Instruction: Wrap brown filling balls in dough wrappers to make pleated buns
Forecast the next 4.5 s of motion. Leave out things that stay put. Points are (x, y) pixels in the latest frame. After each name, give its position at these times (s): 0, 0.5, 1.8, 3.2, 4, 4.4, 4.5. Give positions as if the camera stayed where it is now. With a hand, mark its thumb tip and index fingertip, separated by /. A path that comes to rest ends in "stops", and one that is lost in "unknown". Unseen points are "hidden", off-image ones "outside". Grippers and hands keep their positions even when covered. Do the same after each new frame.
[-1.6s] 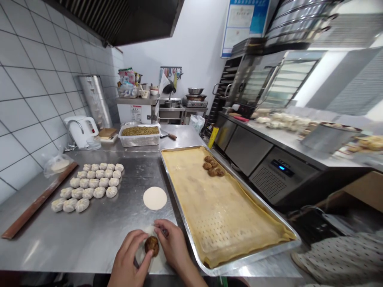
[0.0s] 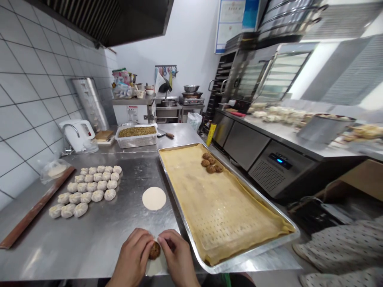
brown filling ball: (154, 250) (155, 252) (156, 257) (157, 257) (158, 258) hidden hidden
left hand: (151, 242)/(156, 242) (152, 243)/(158, 237) (154, 247)/(159, 248) (153, 250)/(157, 252) (153, 252)/(160, 247) stops
right hand: (159, 237)/(156, 243) (160, 238)/(155, 243) (162, 251)/(156, 243) (164, 248)/(158, 253) (163, 248)/(156, 251) (161, 255)/(155, 249) (160, 259)/(154, 247)

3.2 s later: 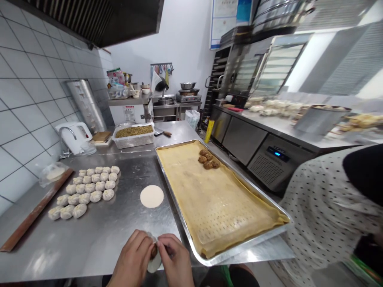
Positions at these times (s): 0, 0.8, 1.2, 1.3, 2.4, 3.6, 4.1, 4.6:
brown filling ball: (154, 252) (154, 253) hidden hidden hidden hidden (162, 268) hidden
dough wrapper for a bun: (154, 258) (155, 259) (156, 255) (156, 255) (155, 249) (158, 248) (166, 272) (167, 274)
left hand: (150, 246)/(154, 248) (150, 247)/(157, 243) (151, 247)/(157, 242) (151, 247)/(156, 244) (152, 247)/(156, 248) (153, 246)/(158, 249) (156, 265)/(163, 265) (156, 269)/(165, 264)
right hand: (160, 243)/(155, 248) (159, 243)/(152, 246) (157, 250)/(151, 244) (157, 253)/(151, 242) (159, 245)/(154, 246) (168, 240)/(160, 238) (166, 241)/(156, 253) (165, 240)/(157, 256)

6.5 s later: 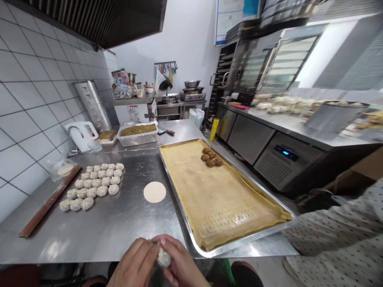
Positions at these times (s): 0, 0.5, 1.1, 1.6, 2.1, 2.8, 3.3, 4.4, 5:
dough wrapper for a bun: (164, 256) (139, 236) (93, 200) (94, 203) stops
dough wrapper for a bun: (154, 192) (154, 192) (147, 191) (144, 240) (147, 249) (151, 238) (146, 235) (151, 235) (151, 241)
left hand: (151, 257)/(163, 248) (139, 239)/(137, 224) (96, 203)/(97, 201) (126, 226)/(127, 215) (136, 229)/(141, 236) (133, 225)/(137, 227) (157, 244)/(157, 228) (142, 228)/(144, 224) (154, 232)/(156, 235)
right hand: (162, 232)/(155, 245) (159, 223)/(151, 229) (150, 187)/(154, 180) (145, 227)/(145, 231) (156, 227)/(152, 230) (160, 227)/(157, 221) (159, 231)/(152, 220) (159, 233)/(156, 224) (156, 238)/(153, 233)

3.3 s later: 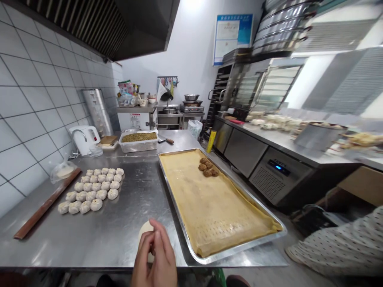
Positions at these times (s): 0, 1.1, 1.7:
left hand: (157, 246)/(156, 231) (142, 231)/(143, 229) (153, 235)/(155, 239)
right hand: (160, 232)/(153, 222) (158, 237)/(155, 228) (156, 241)/(152, 237)

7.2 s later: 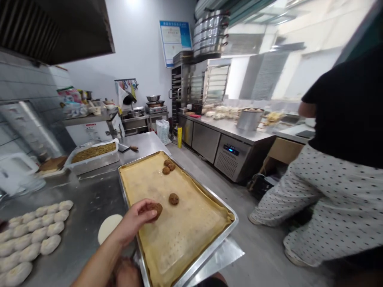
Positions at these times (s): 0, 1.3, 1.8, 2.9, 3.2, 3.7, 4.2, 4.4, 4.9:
brown filling ball: (155, 210) outside outside outside outside outside outside outside outside
left hand: (156, 211)/(157, 207) outside/(83, 277) outside outside outside outside outside/(99, 283) outside outside
right hand: (102, 271)/(106, 258) (88, 275)/(82, 275) (95, 285)/outside outside outside outside outside outside outside

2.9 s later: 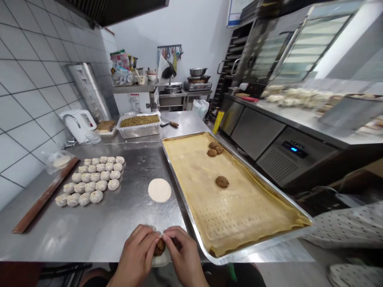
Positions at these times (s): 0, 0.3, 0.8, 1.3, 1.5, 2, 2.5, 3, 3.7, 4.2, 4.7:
dough wrapper for a bun: (160, 257) (160, 257) (160, 259) (163, 258) (164, 258) (164, 258) (165, 260) (166, 256) (167, 257) (167, 250) (166, 251)
brown filling ball: (159, 246) (160, 247) (160, 248) (162, 250) (163, 249) (164, 251) (165, 253) (166, 252) hidden hidden hidden
left hand: (155, 240)/(162, 238) (156, 242)/(162, 237) (157, 242)/(164, 234) (160, 242)/(166, 231) (161, 242)/(166, 241) (159, 245)/(165, 246) (161, 247)/(168, 239) (161, 249)/(168, 244) (163, 249)/(171, 240) (161, 249)/(167, 251) (162, 250)/(168, 249)
right hand: (164, 234)/(161, 240) (166, 237)/(160, 237) (167, 235)/(162, 242) (166, 241)/(162, 238) (167, 240)/(163, 242) (170, 241)/(165, 245) (171, 243)/(164, 247) (170, 249)/(163, 244) (172, 249)/(164, 245) (172, 245)/(167, 248) (172, 249)/(168, 252)

